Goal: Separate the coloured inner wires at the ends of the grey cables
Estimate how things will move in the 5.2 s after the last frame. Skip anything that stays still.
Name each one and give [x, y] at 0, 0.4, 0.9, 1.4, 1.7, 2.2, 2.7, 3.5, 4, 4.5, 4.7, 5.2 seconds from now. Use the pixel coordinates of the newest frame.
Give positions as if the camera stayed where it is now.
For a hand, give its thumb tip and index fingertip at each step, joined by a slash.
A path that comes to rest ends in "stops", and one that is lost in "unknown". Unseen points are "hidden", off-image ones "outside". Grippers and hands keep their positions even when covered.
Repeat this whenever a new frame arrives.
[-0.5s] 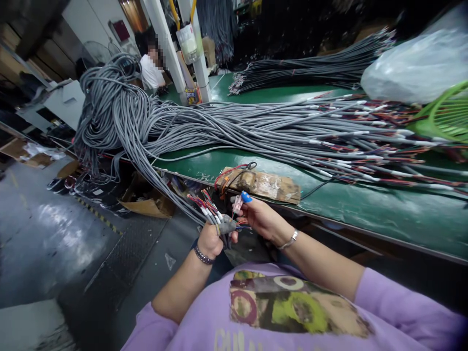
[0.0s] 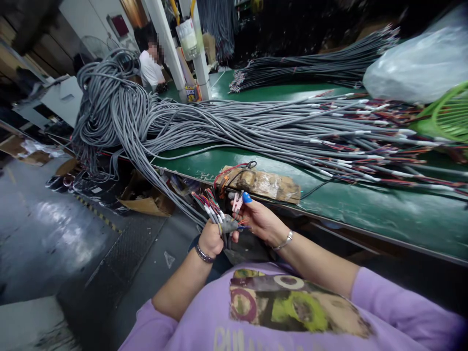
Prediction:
left hand: [237, 224]/[234, 226] [237, 228]/[234, 232] [234, 223]/[231, 224] [237, 225]/[232, 228] [236, 223]/[231, 227] [238, 222]/[234, 233] [238, 221]/[239, 234] [236, 223]/[238, 237] [231, 221]/[234, 231] [233, 221]/[235, 231] [233, 224]/[235, 234] [248, 237]/[245, 245]
right hand: [241, 193]/[235, 199] [248, 191]/[237, 204] [245, 195]/[237, 207] [242, 191]/[235, 199] [243, 191]/[234, 200] [249, 190]/[237, 206] [242, 193]/[234, 201] [247, 192]/[236, 203] [241, 190]/[233, 203] [247, 189]/[235, 202] [244, 197]/[234, 213] [234, 227]/[240, 230]

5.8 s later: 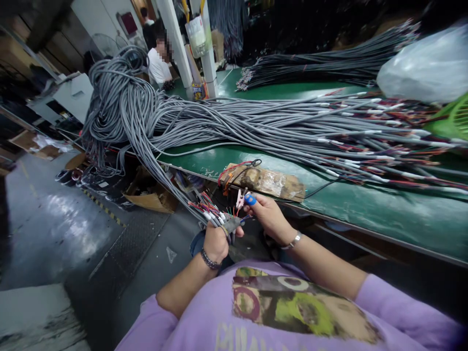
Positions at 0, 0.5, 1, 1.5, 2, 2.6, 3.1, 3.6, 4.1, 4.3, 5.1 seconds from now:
left hand: [238, 216]/[239, 227] [242, 214]/[243, 224] [240, 219]/[242, 231] [234, 219]/[236, 229] [237, 211]/[240, 222] [240, 213]/[241, 223] [236, 217]/[238, 228] [234, 213]/[238, 222] [235, 212]/[239, 222] [235, 213]/[239, 222] [247, 227]/[247, 236]
right hand: [245, 196]/[242, 204] [247, 188]/[234, 198] [242, 209]/[241, 215] [241, 216]/[244, 220] [243, 191]/[239, 201] [244, 193]/[237, 196] [248, 192]/[242, 199] [243, 196]/[243, 203] [248, 186]/[238, 198] [249, 185]/[238, 198] [238, 224]/[244, 227]

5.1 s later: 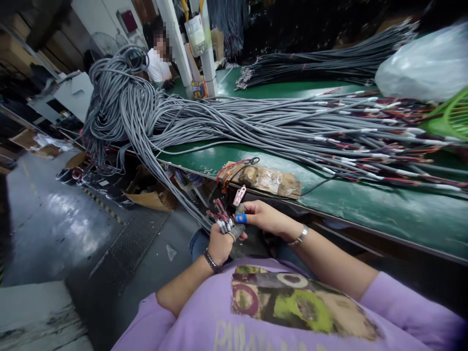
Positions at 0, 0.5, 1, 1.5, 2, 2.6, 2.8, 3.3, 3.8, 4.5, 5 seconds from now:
bunch of grey cables with coloured wire ends: [192, 209] [189, 206] [190, 222] [188, 228] [192, 212] [194, 216] [194, 218] [188, 205] [187, 201] stops
left hand: [245, 223]/[244, 232] [236, 219]/[238, 227] [251, 229]/[247, 236] [247, 240]/[245, 251] [232, 234]/[230, 236] [242, 233]/[242, 240] [248, 243]/[247, 247] [233, 225]/[235, 232] [227, 218]/[229, 223] [227, 218]/[230, 226] [234, 209]/[235, 216]
right hand: [235, 220]/[241, 223] [242, 216]/[244, 219] [247, 226]/[250, 227] [251, 235]/[253, 238] [261, 237]/[263, 241] [244, 234]/[250, 234] [243, 241]/[247, 241] [240, 221]/[243, 226] [237, 220]/[243, 224] [243, 212]/[247, 217] [244, 190]/[239, 202]

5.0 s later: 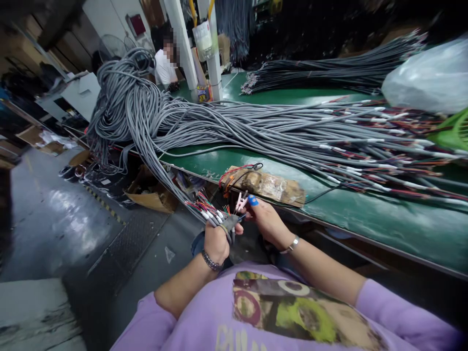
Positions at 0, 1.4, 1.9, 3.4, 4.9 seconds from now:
left hand: [236, 214]/[237, 222] [235, 214]/[237, 223] [236, 217]/[237, 225] [234, 225]/[237, 234] [237, 218]/[237, 227]
right hand: [247, 196]/[241, 207] [247, 192]/[241, 202] [250, 194]/[241, 205] [237, 224]/[243, 226] [251, 190]/[241, 203]

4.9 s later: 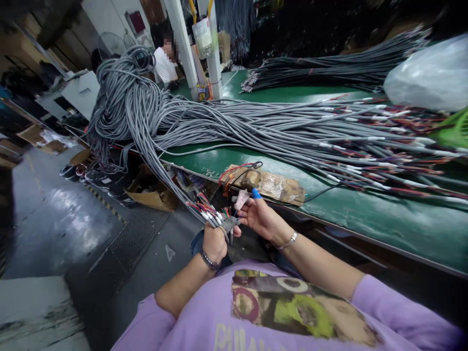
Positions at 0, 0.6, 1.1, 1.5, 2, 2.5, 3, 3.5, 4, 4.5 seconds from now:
right hand: [250, 189]/[240, 201] [249, 194]/[238, 203] [249, 190]/[240, 198] [251, 190]/[239, 201] [246, 192]/[237, 200] [246, 190]/[239, 198] [239, 219]/[242, 222] [250, 200]/[247, 210] [248, 192]/[239, 201] [251, 190]/[241, 200]

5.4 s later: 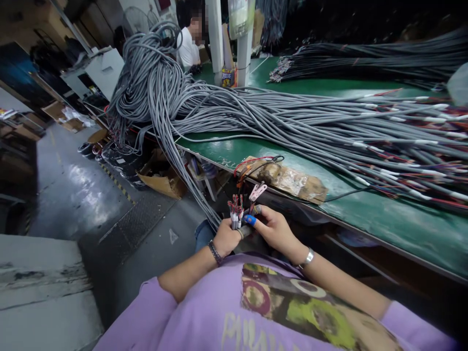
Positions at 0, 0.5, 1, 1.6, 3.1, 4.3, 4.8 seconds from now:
bunch of grey cables with coloured wire ends: [203, 206] [206, 200] [206, 201] [204, 196] [205, 190] stops
left hand: [257, 229]/[254, 229] [254, 220]/[254, 219] [255, 221]/[254, 224] [251, 215]/[249, 223] [249, 212]/[248, 221] [256, 210]/[251, 217] [256, 210]/[252, 216]
right hand: [246, 219]/[248, 220] [252, 224]/[250, 225] [255, 221]/[257, 221] [255, 216]/[260, 222] [256, 219]/[258, 222] [270, 182]/[257, 192] [263, 189]/[258, 194]

